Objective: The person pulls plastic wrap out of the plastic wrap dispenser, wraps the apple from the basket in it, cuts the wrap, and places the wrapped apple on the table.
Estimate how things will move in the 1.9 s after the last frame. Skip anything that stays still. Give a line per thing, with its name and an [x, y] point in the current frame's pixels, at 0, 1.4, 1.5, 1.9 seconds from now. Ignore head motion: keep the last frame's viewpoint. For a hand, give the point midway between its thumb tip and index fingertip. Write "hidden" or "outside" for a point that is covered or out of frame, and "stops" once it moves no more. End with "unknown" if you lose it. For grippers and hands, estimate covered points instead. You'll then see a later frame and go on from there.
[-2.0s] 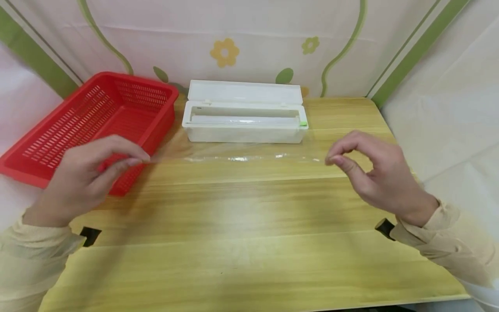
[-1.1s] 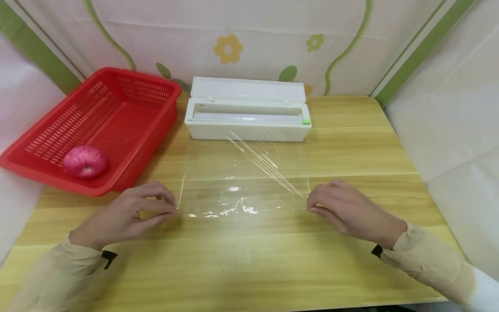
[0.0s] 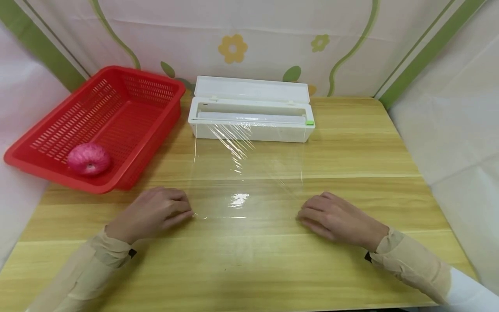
left hand: [188, 219] [191, 174] [190, 158] [190, 124]
right hand: [302, 223] [317, 181] [320, 165] [316, 128]

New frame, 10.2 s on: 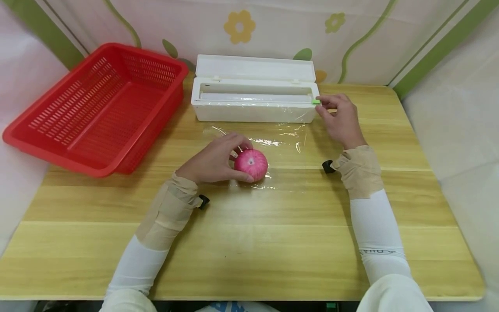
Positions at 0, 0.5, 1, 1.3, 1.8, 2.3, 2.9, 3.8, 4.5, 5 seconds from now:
clear plastic wrap sheet: [254, 152] [254, 152] [254, 152] [254, 152] [254, 151] [252, 147] [248, 144] [240, 135] [232, 136] [236, 139]
left hand: [253, 166] [250, 167] [250, 167] [250, 167] [250, 167] [251, 167] [251, 167] [252, 162] [249, 156] [243, 169]
right hand: [318, 101] [323, 102] [312, 181] [308, 190] [310, 182] [301, 161] [281, 144] [253, 147] [243, 154] [246, 154]

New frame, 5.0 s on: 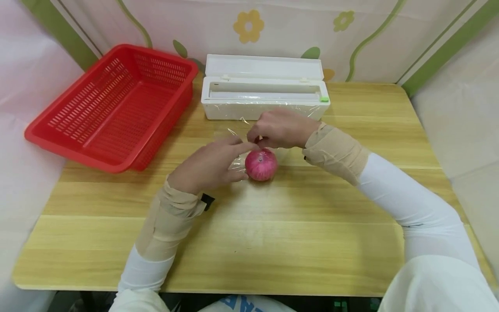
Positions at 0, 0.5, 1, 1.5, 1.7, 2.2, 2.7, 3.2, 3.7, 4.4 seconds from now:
left hand: [253, 166] [253, 168] [250, 167] [251, 166] [251, 167] [251, 168] [251, 165] [220, 166] [203, 174] [207, 166]
right hand: [256, 152] [255, 152] [254, 148] [253, 148] [256, 147] [261, 155] [258, 166] [258, 168] stops

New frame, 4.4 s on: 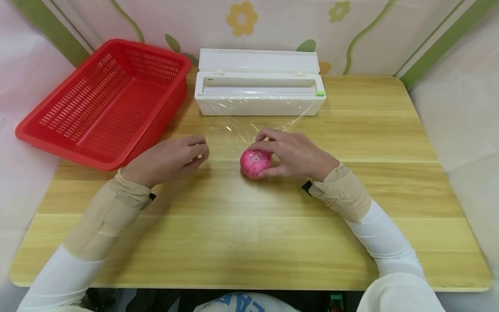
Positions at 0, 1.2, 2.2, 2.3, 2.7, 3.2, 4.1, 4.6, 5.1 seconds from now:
clear plastic wrap sheet: [244, 136] [260, 124] [257, 124] [257, 124] [256, 124] [258, 123] stops
left hand: [201, 163] [259, 152] [270, 156] [271, 155] [270, 158] [270, 159] [266, 157] [263, 156] [258, 159]
right hand: [254, 167] [257, 162] [255, 146] [255, 146] [258, 146] [268, 144] [270, 154] [267, 162] [267, 161]

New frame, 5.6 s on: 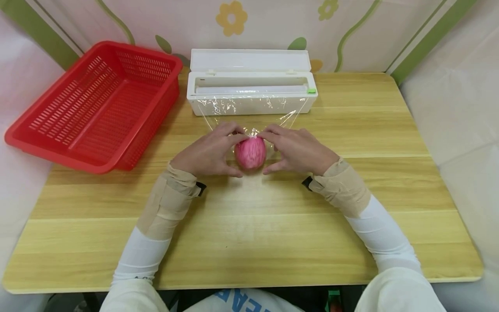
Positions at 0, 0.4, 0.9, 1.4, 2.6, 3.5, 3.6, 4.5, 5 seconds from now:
pink-red apple: [250, 153] [250, 150] [250, 147] [250, 143] [249, 135] [248, 128] [248, 128] stops
clear plastic wrap sheet: [251, 120] [251, 118] [251, 117] [251, 115] [250, 111] [250, 108] stops
left hand: [246, 159] [247, 154] [247, 148] [246, 144] [244, 135] [238, 136] [238, 136] [239, 121] [238, 118]
right hand: [260, 157] [258, 154] [256, 151] [254, 144] [258, 135] [258, 133] [259, 133] [255, 127] [254, 124]

